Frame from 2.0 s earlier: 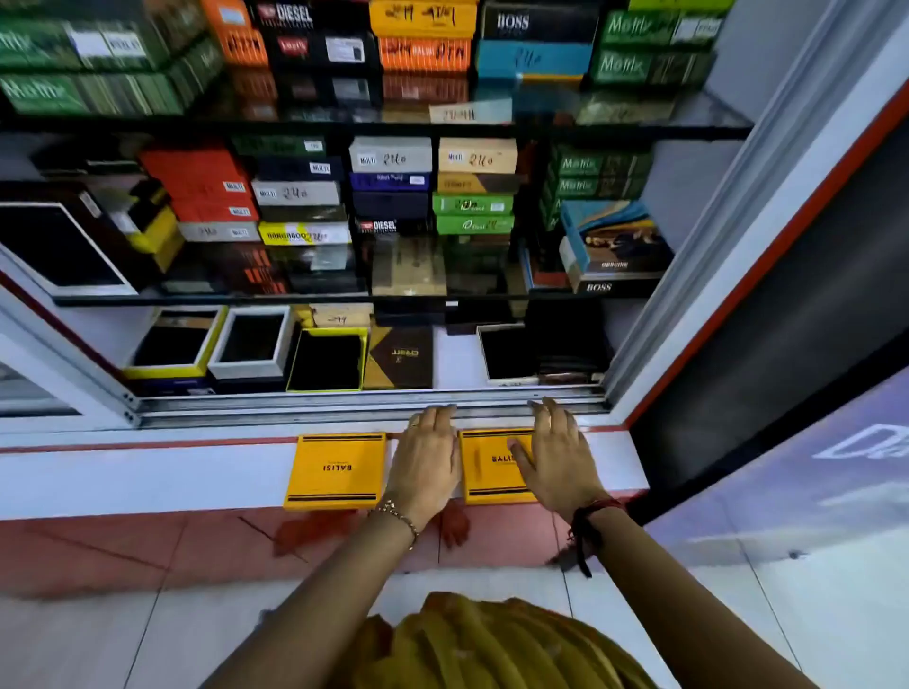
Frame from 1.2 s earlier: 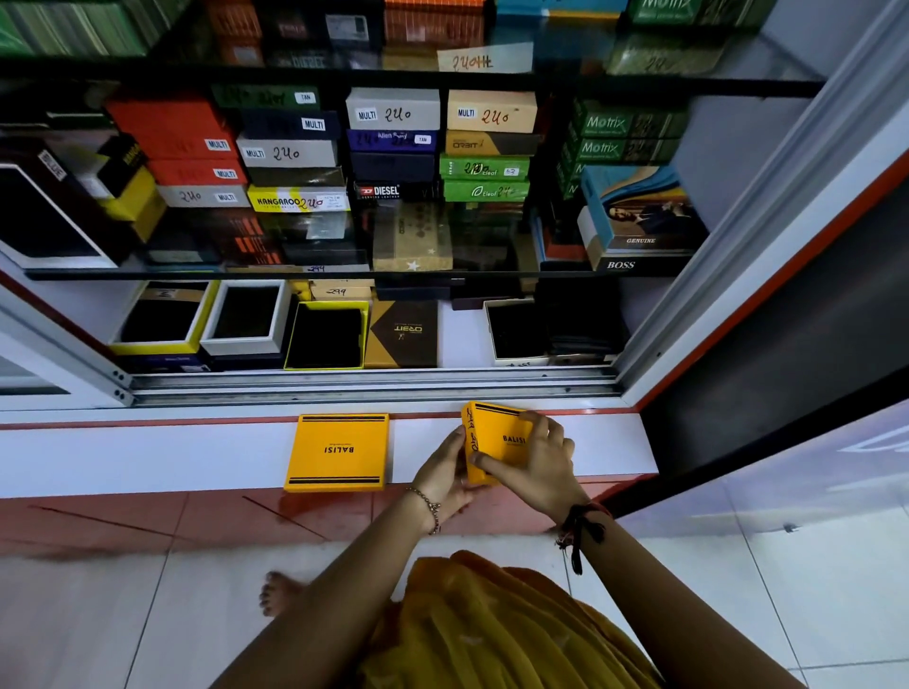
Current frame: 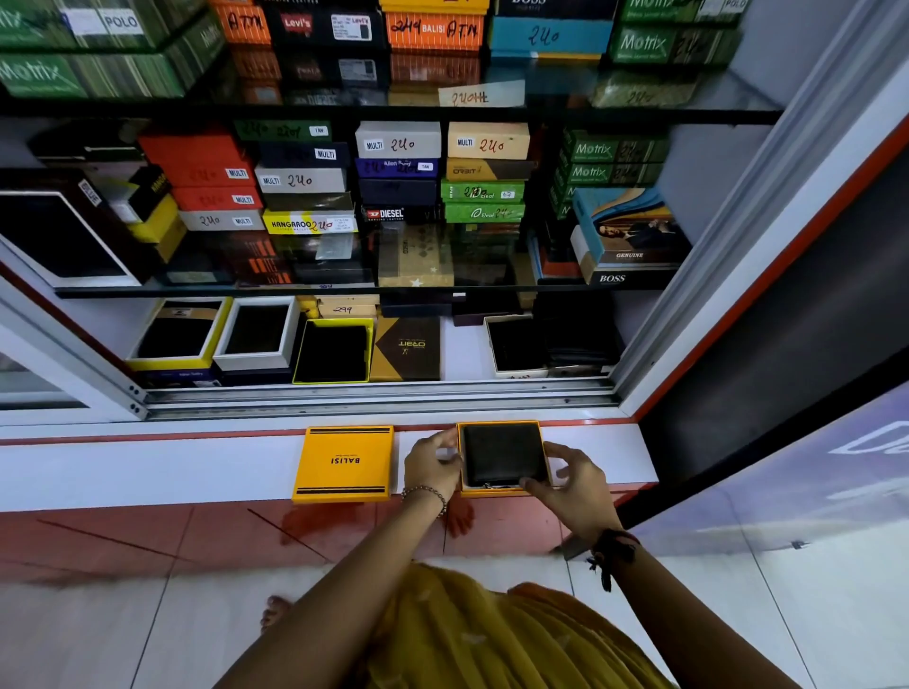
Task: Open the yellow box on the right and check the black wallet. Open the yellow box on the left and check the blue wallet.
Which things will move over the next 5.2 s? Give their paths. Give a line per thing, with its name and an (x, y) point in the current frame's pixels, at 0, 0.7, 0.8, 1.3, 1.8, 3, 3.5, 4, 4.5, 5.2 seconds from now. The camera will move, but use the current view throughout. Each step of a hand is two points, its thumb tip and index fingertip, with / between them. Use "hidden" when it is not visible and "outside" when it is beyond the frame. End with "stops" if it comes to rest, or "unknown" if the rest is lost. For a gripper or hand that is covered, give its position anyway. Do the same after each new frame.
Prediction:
yellow wallet box: (503, 459) (504, 476) (504, 476) (504, 476) (504, 476) (504, 476) (501, 461) (477, 462) stops
black wallet: (503, 455) (504, 430) (501, 429) (500, 409) (517, 458) (507, 432) (500, 453) (472, 459) stops
left hand: (456, 453)/(453, 430) (482, 432)/(470, 429) (482, 432)/(472, 425) (481, 429)/(478, 413) (459, 434)/(493, 444) (494, 432)/(477, 416) (482, 475)/(458, 424) (421, 426)/(405, 395) (298, 446)/(297, 447) (298, 434)/(338, 454)
right hand: (523, 482)/(541, 445) (535, 426)/(531, 425) (538, 422)/(533, 421) (502, 437)/(496, 442) (538, 458)/(525, 459) (510, 452)/(503, 449) (518, 478)/(513, 472) (477, 433)/(487, 416) (329, 466)/(382, 436) (310, 456)/(362, 438)

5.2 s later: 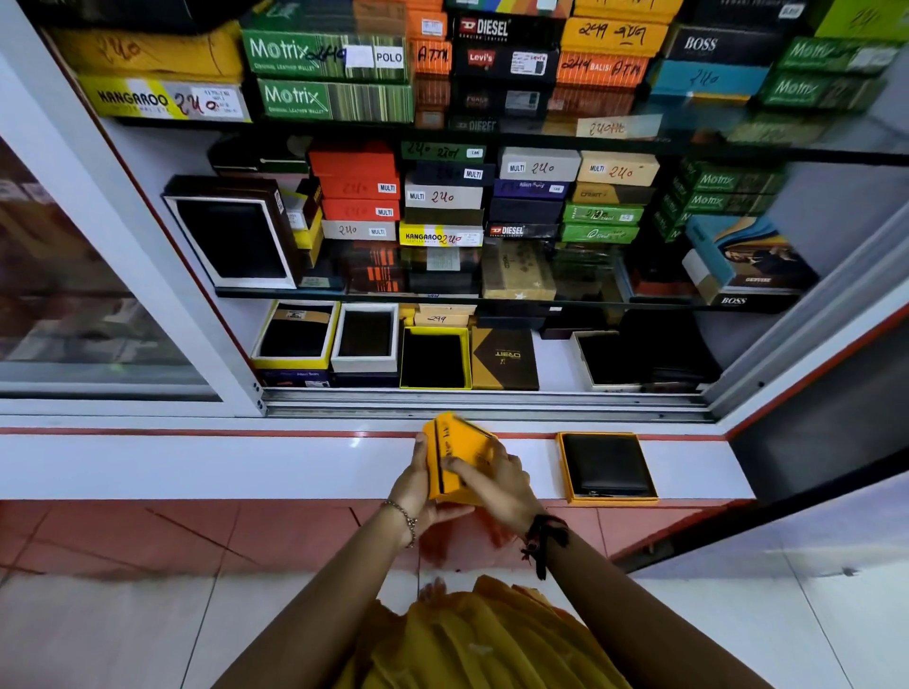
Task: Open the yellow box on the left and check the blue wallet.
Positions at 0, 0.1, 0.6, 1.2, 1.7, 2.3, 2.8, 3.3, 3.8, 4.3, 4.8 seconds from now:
yellow wallet box: (460, 460) (454, 462) (471, 470) (474, 478) (474, 478) (474, 478) (474, 478) (474, 478) (474, 478) (472, 469) (493, 347)
blue wallet: hidden (448, 462) (469, 467) (469, 457) (473, 438) (457, 411) (455, 422) (455, 413) (467, 452) (469, 465) (490, 346)
left hand: (424, 436)/(458, 458) (412, 437)/(441, 456) (425, 450)/(423, 450) (436, 447)/(425, 442) (445, 439)/(442, 433) (423, 402)/(424, 403) (415, 401)/(474, 427) (417, 419)/(420, 408) (449, 460)/(437, 430) (444, 473)/(426, 444) (452, 361)/(427, 320)
right hand: (447, 457)/(479, 443) (482, 441)/(481, 443) (520, 474)/(518, 475) (504, 464)/(506, 443) (512, 429)/(504, 431) (502, 413)/(497, 419) (485, 427)/(475, 434) (510, 415)/(500, 426) (488, 462)/(484, 459) (491, 477)/(503, 462) (523, 372)/(548, 338)

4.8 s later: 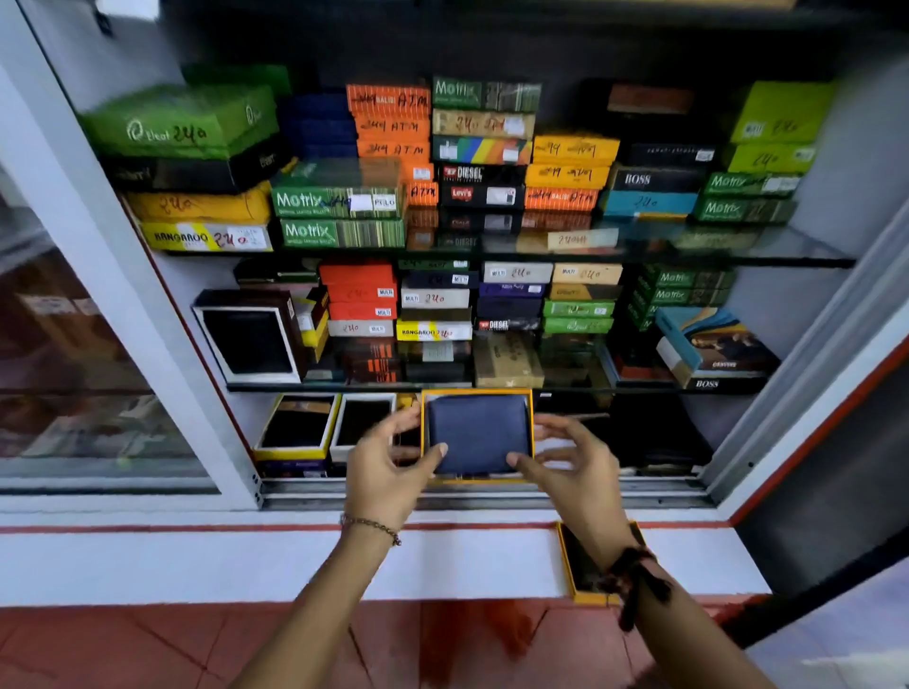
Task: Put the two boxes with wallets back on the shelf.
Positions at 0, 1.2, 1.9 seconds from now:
yellow wallet box: (591, 563) (591, 563) (628, 507)
yellow wallet box: (477, 435) (454, 322) (454, 322)
black wallet: (591, 560) (591, 560) (628, 502)
blue wallet: (477, 433) (454, 322) (454, 322)
left hand: (442, 449)/(419, 410) (544, 449)/(522, 431) (590, 506)/(566, 480)
right hand: (510, 458)/(530, 425) (601, 455)/(612, 451) (660, 518)/(672, 516)

